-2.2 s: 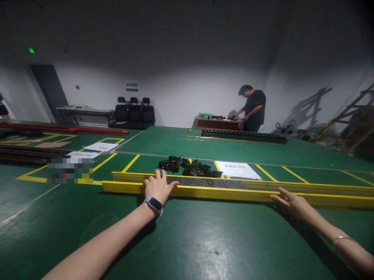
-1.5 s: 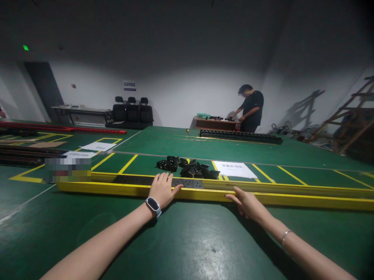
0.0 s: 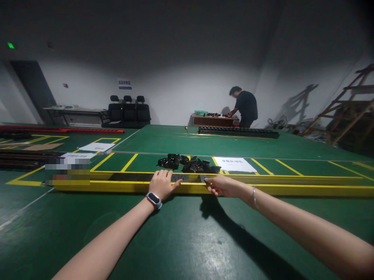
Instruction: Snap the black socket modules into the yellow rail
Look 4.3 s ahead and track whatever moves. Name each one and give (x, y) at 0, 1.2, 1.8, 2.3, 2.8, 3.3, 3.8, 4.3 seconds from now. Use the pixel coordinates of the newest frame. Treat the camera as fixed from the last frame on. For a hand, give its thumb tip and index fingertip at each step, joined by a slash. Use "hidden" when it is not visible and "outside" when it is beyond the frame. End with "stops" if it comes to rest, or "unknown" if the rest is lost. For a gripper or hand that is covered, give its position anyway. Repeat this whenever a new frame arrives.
black socket module: hidden (212, 179) (226, 179) stops
black socket module: (183, 178) (183, 178) (183, 178) (188, 177) (190, 177) (192, 177) (213, 178) (216, 179)

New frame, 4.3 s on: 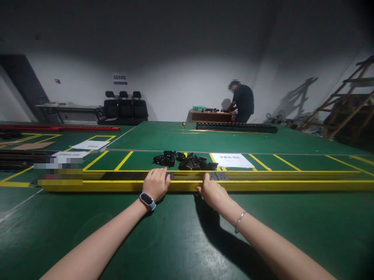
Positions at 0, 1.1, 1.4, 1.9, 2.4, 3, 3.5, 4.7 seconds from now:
black socket module: (171, 176) (171, 176) (171, 175) (174, 175) (189, 177) (202, 176) (219, 174) (219, 174)
black module with square opening: hidden hidden hidden hidden hidden hidden (162, 177) (180, 176)
left hand: (170, 176)/(168, 169) (167, 176)/(168, 169) (167, 176)/(168, 169) (166, 176)/(168, 170) (166, 176)/(168, 169) (164, 174)/(168, 168) (156, 173)/(160, 170) (69, 174)/(38, 182)
right hand: (200, 187)/(205, 181) (173, 194)/(171, 174) (175, 194)/(172, 174) (171, 192)/(168, 179) (187, 192)/(185, 179) (190, 189)/(191, 177) (161, 192)/(160, 176) (173, 190)/(175, 179)

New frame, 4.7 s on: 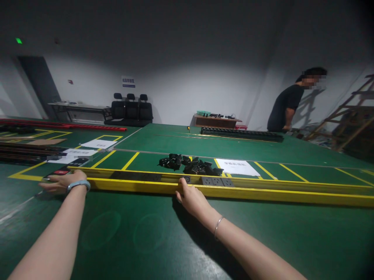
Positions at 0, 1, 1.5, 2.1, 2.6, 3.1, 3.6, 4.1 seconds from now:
long yellow rail: (206, 189) (219, 188) (225, 188) stops
black module with square opening: (186, 180) (216, 179) stops
black socket module: hidden hidden (174, 176) (175, 176) (182, 176) (181, 177) (190, 178) (199, 178)
right hand: (179, 193)/(181, 183) (175, 193)/(180, 176) (176, 192)/(176, 176) (175, 193)/(174, 176) (180, 191)/(179, 176) (178, 191)/(176, 179) (186, 191)/(185, 181) (192, 192)/(194, 182)

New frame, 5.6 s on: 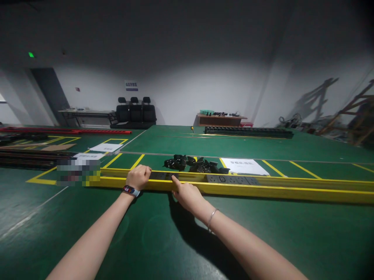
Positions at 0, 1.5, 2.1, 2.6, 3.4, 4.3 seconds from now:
black socket module: (174, 177) (179, 177) (183, 177) (190, 177) (201, 177) (203, 178)
right hand: (175, 191)/(174, 176) (172, 191)/(172, 181) (170, 190)/(176, 183) (174, 188)/(182, 181) (180, 187)/(191, 187) (182, 188)/(193, 185)

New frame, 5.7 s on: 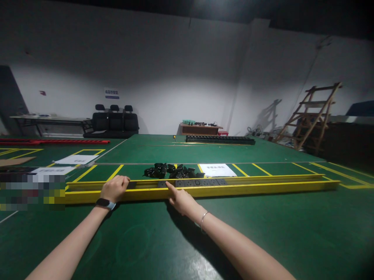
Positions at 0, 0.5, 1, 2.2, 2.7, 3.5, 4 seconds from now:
black socket module: (164, 184) (162, 184) (162, 185) (171, 183) stops
left hand: (127, 179)/(128, 181) (127, 179)/(128, 181) (127, 179)/(128, 181) (127, 180)/(128, 182) (126, 180)/(128, 182) (124, 179)/(127, 181) (103, 179)/(108, 181)
right hand: (171, 199)/(169, 182) (165, 201)/(163, 183) (160, 200)/(157, 185) (164, 196)/(165, 188) (166, 197)/(165, 188) (137, 203)/(136, 184) (134, 201)/(132, 185)

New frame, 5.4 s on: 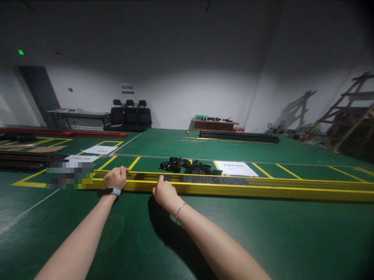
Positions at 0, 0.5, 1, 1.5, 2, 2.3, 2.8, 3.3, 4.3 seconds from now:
black socket module: (166, 178) (177, 178) stops
black socket module: (131, 176) (131, 176) (138, 177) (142, 176) (151, 178) (158, 177) (170, 178) stops
left hand: (124, 169)/(128, 171) (123, 168)/(127, 172) (124, 169)/(127, 172) (124, 169)/(127, 171) (124, 169)/(128, 171) (123, 169)/(128, 172) (124, 169)/(128, 171) (123, 169)/(126, 172) (167, 181)/(166, 177)
right hand: (156, 189)/(160, 180) (165, 190)/(172, 177) (138, 193)/(141, 175) (136, 193)/(137, 178) (148, 189)/(147, 179) (152, 188)/(153, 178) (160, 193)/(164, 178) (237, 187)/(241, 180) (251, 188)/(250, 194)

